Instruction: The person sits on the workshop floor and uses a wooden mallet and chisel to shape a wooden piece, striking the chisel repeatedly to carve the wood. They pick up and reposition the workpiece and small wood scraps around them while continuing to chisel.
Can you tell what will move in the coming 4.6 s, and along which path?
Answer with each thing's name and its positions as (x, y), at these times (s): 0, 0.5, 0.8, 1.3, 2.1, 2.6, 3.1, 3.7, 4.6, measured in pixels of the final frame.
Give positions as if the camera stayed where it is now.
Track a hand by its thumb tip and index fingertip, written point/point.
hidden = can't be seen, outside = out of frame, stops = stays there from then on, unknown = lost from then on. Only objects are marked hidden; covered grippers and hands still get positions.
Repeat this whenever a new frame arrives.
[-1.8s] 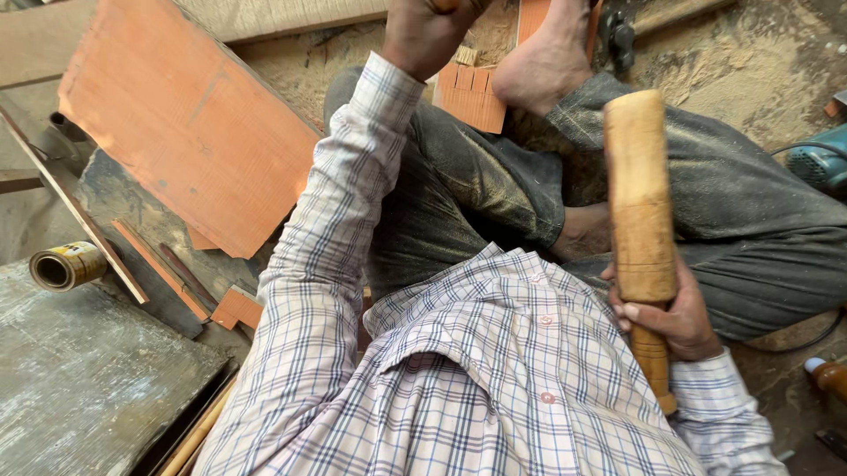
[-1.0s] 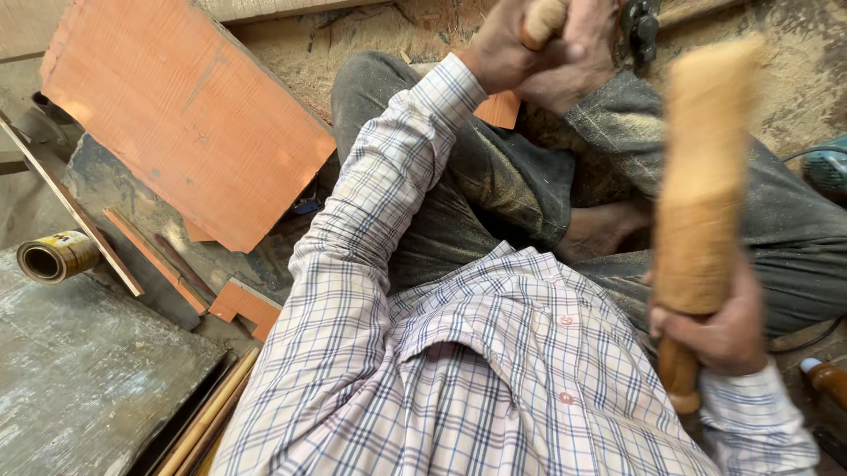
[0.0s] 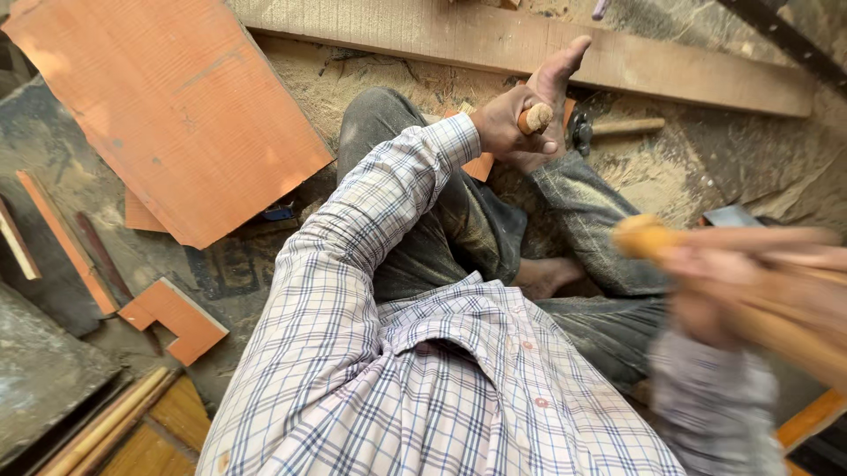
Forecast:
wooden mallet: (774, 311) (582, 228) (591, 226) (675, 197) (721, 232) (659, 214) (719, 269) (543, 173) (679, 246)
wooden-handled chisel: (532, 122) (507, 61) (516, 91) (515, 91) (527, 124) (512, 94) (496, 84) (503, 95) (513, 111)
left hand: (547, 150)/(559, 87) (542, 90)/(513, 79) (545, 123)/(521, 112) (544, 124)/(526, 113) (536, 151)/(522, 140) (527, 119)/(514, 104) (525, 107)/(522, 94) (526, 133)/(532, 79) (517, 138)/(509, 129)
right hand: (695, 312)/(696, 278) (552, 307)/(554, 289) (552, 312)/(554, 298) (581, 295)/(587, 274) (626, 264)/(625, 254) (579, 302)/(582, 287) (672, 270)/(679, 233) (536, 287)/(532, 260) (597, 306)/(601, 282)

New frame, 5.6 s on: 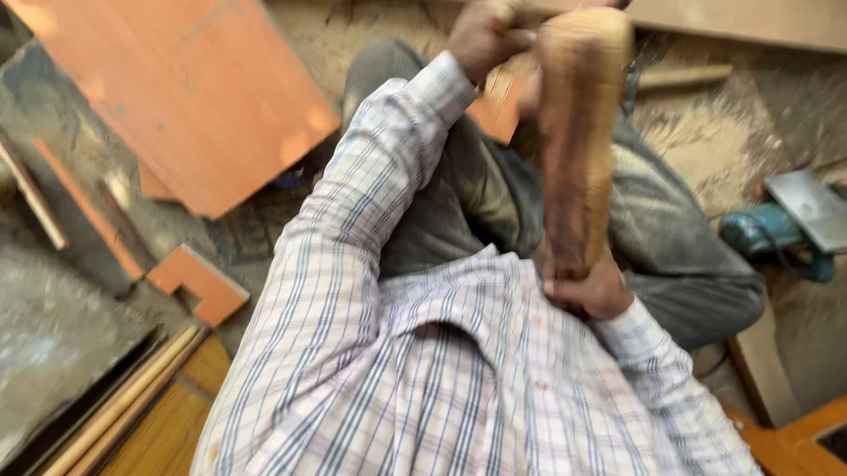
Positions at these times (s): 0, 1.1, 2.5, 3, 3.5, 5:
wooden mallet: (578, 159) (778, 273) (837, 235) (815, 300) (669, 129) (683, 153)
wooden-handled chisel: (500, 16) (529, 48) (553, 84) (545, 80) (495, 0) (544, 41)
left hand: (544, 47)/(533, 33) (549, 84)/(525, 73) (566, 111)/(546, 102) (564, 104)/(556, 74) (551, 43)/(548, 25) (567, 76)/(563, 58)
right hand: (549, 282)/(548, 258) (731, 285)/(724, 282) (529, 62)/(541, 56) (723, 298)/(740, 298) (573, 275)/(581, 270) (579, 287)/(586, 276)

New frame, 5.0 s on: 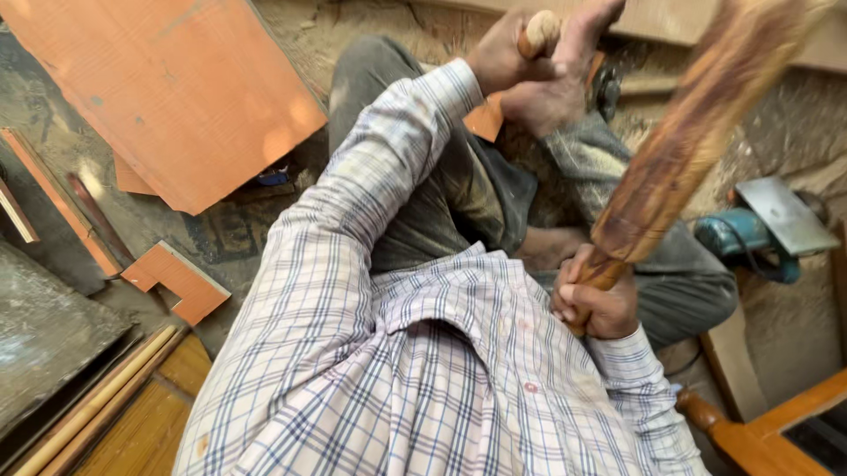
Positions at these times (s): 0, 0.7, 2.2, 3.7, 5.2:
wooden mallet: (675, 152) (585, 144) (804, 280) (727, 229) (538, 145)
wooden-handled chisel: (536, 37) (543, 82) (520, 78) (499, 27) hidden
left hand: (559, 74)/(555, 55) (555, 102)/(568, 77) (534, 109)/(524, 73) (537, 57)/(509, 54) (539, 96)/(537, 75)
right hand: (571, 286)/(577, 276) (530, 284)/(536, 270) (682, 315)/(695, 298) (585, 280)/(604, 261) (522, 278)/(525, 260)

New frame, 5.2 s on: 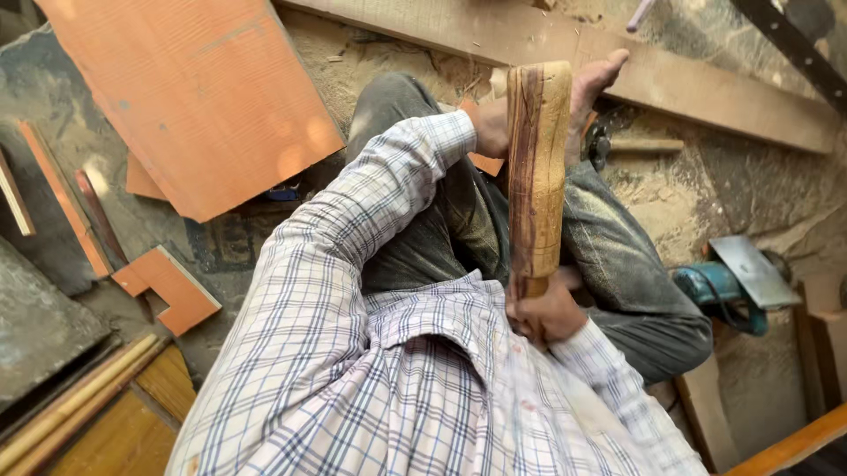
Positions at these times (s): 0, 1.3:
wooden mallet: (536, 185) (627, 193)
left hand: (536, 143)/(536, 125) (542, 127)/(527, 114)
right hand: (516, 307)/(519, 291) (554, 306)/(560, 301)

